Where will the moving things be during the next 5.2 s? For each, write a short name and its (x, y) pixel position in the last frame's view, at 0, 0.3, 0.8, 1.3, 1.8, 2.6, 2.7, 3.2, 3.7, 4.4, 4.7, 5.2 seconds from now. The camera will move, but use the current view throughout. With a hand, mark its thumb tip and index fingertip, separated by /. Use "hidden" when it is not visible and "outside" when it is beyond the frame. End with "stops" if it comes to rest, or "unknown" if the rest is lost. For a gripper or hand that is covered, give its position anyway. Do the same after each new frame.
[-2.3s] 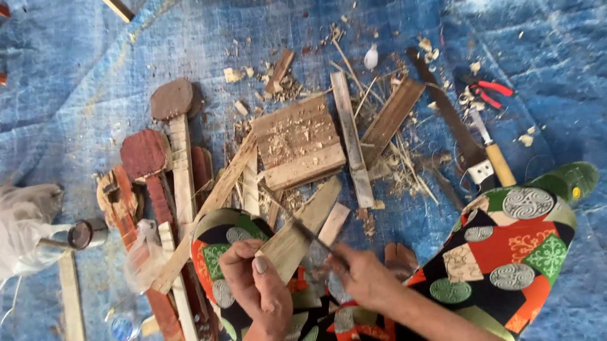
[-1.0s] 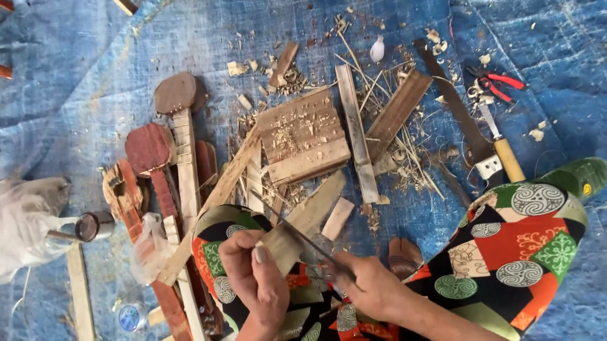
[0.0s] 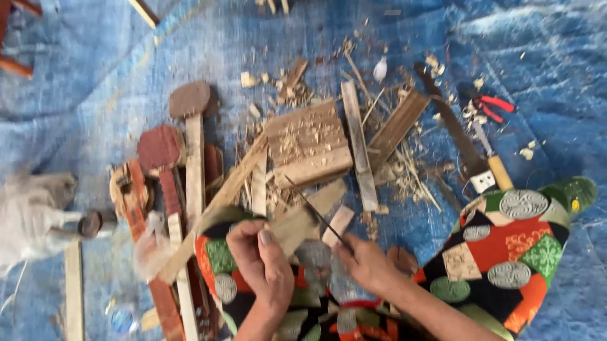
dark hooked machete: (328, 227) (327, 230) (302, 253) (327, 224) (300, 251) (326, 227) (327, 218) (315, 235) (333, 221) (305, 242) (296, 250) (313, 233)
left hand: (265, 239)/(259, 228) (269, 241)/(262, 233) (268, 242)/(262, 232) (267, 242)/(260, 232) (260, 239)/(254, 232) (265, 236)/(258, 228) (265, 235)/(258, 226) (260, 233)/(254, 225) (261, 233)/(254, 226) (251, 233)/(249, 227) (254, 235)/(252, 226) (259, 231)/(255, 224)
right hand: (340, 256)/(336, 256) (338, 259)/(334, 258) (330, 275)/(329, 273) (333, 253)/(334, 260) (328, 275)/(327, 279) (331, 251)/(333, 254) (332, 245)/(336, 249) (329, 256)/(331, 260) (337, 240)/(340, 243) (324, 271)/(325, 271) (327, 272)/(324, 271) (326, 262)/(321, 257)

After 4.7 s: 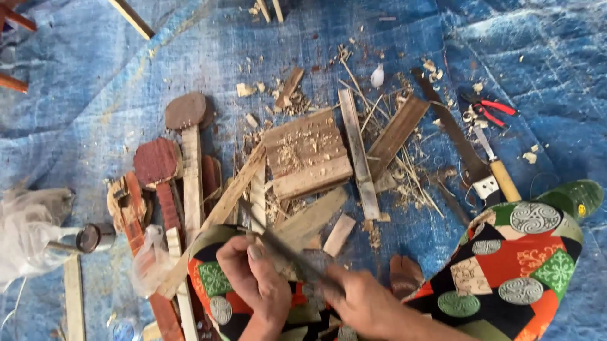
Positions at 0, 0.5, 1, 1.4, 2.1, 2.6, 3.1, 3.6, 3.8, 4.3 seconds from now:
tapered pale wooden slat: (304, 224) (303, 222) (303, 229) (303, 224) (306, 226) (307, 221) (309, 229) (317, 229) (324, 231) (340, 228)
dark hooked machete: (296, 260) (313, 243) (326, 239) (322, 229) (334, 221) (304, 254) (330, 228) (342, 214) (370, 205) (397, 202)
left hand: (251, 248)/(250, 238) (257, 244)/(253, 236) (266, 247)/(262, 239) (260, 241)/(257, 234) (262, 246)/(258, 238) (262, 241)/(259, 238) (274, 248)/(270, 243) (292, 239)/(291, 232) (311, 230)/(308, 221) (332, 218)/(329, 212)
right hand: (327, 284)/(324, 282) (327, 273)/(322, 268) (330, 263)/(335, 268) (331, 256)/(334, 259) (339, 247)/(339, 255) (325, 285)/(328, 287) (337, 260)/(339, 266) (346, 244)/(347, 247) (369, 239)/(359, 256) (437, 224)/(374, 199)

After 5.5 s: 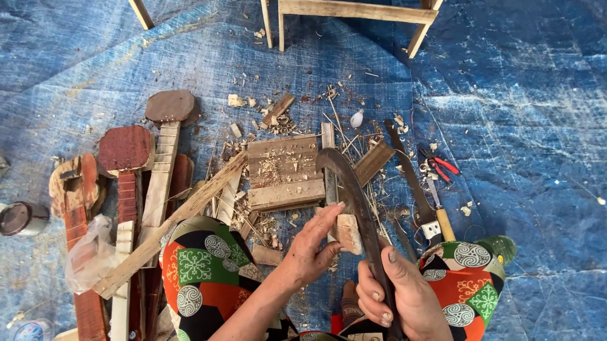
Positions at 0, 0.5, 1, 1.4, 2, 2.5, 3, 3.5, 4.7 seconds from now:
tapered pale wooden slat: (345, 235) (330, 236) (340, 237) (339, 237) (335, 237) (333, 237) (335, 236) (343, 219) (336, 218)
dark hooked machete: (364, 219) (344, 226) (352, 221) (351, 222) (348, 222) (344, 221) (347, 218) (381, 207) (348, 216)
left hand: (344, 246)/(343, 206) (337, 244)/(332, 207) (340, 247)/(338, 209) (336, 247)/(338, 208) (336, 248)/(335, 210) (337, 247)/(331, 210) (333, 244)/(332, 207) (340, 236)/(343, 196) (334, 239)/(320, 204)
right hand: (389, 246)/(354, 229) (372, 250)/(338, 227) (379, 250)/(348, 223) (377, 251)/(346, 224) (374, 252)/(340, 227) (370, 253)/(335, 228) (373, 248)/(339, 219) (401, 233)/(388, 274) (372, 226)/(334, 204)

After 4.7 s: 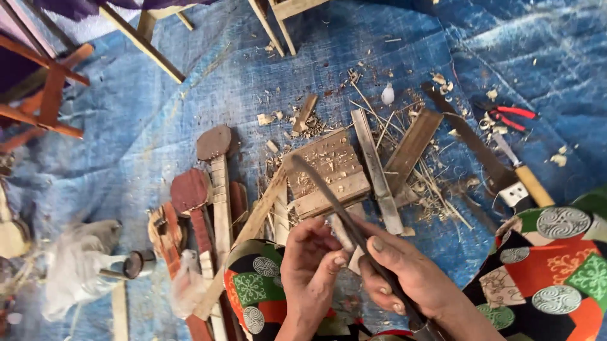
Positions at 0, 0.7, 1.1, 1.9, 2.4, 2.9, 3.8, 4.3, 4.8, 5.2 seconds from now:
tapered pale wooden slat: (341, 230) (354, 230) (351, 229) (341, 234) stops
dark hooked machete: (350, 227) (350, 247) (349, 246) (340, 251) (337, 253) (341, 255) (349, 255) (341, 256) stops
left hand: (343, 253)/(321, 219) (336, 245)/(324, 231) (328, 244)/(317, 230) (323, 249)/(311, 233) (323, 253)/(311, 236) (326, 255)/(314, 237) (325, 257)/(312, 239) (323, 258)/(310, 241) (321, 259)/(310, 244) (319, 258)/(309, 246)
right hand: (373, 237)/(337, 216) (362, 296)/(351, 278) (363, 298)/(356, 297) (350, 300)/(350, 303) (351, 304)/(352, 306) (353, 306)/(357, 313) (362, 315)/(364, 323) (356, 315)/(361, 325) (351, 312)/(357, 321) (349, 310)/(352, 316)

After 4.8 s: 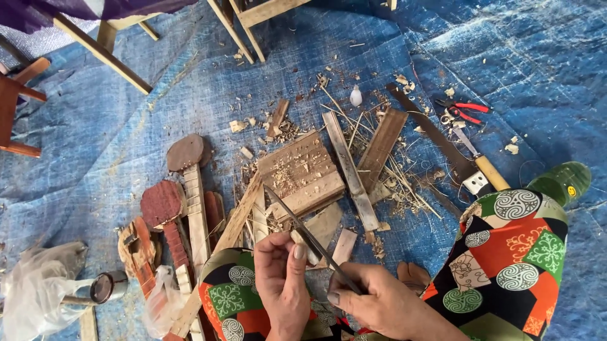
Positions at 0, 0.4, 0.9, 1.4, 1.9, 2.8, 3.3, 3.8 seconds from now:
right hand: (333, 297)/(339, 305) (332, 296)/(335, 302) (333, 297)/(332, 299) (336, 298)/(339, 306) (337, 301)/(339, 306) (332, 291)/(337, 293) (331, 292)/(334, 295) (362, 312)/(348, 311)

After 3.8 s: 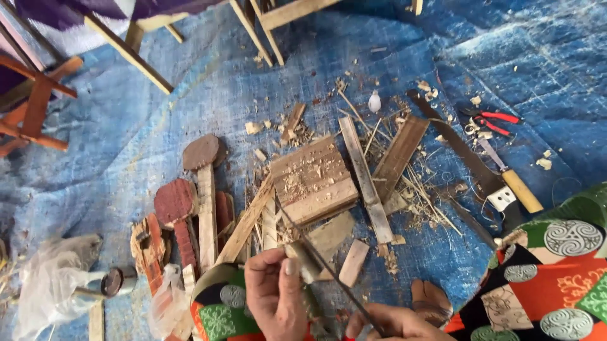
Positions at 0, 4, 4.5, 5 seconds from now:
tapered pale wooden slat: (322, 243) (293, 251) stops
dark hooked machete: (327, 268) (308, 278) (306, 279) (317, 271)
left hand: (290, 266)/(281, 256) (254, 277)/(247, 268) stops
right hand: (365, 335)/(351, 332) (358, 340)/outside (358, 338)/(356, 338) (365, 332)/(364, 339)

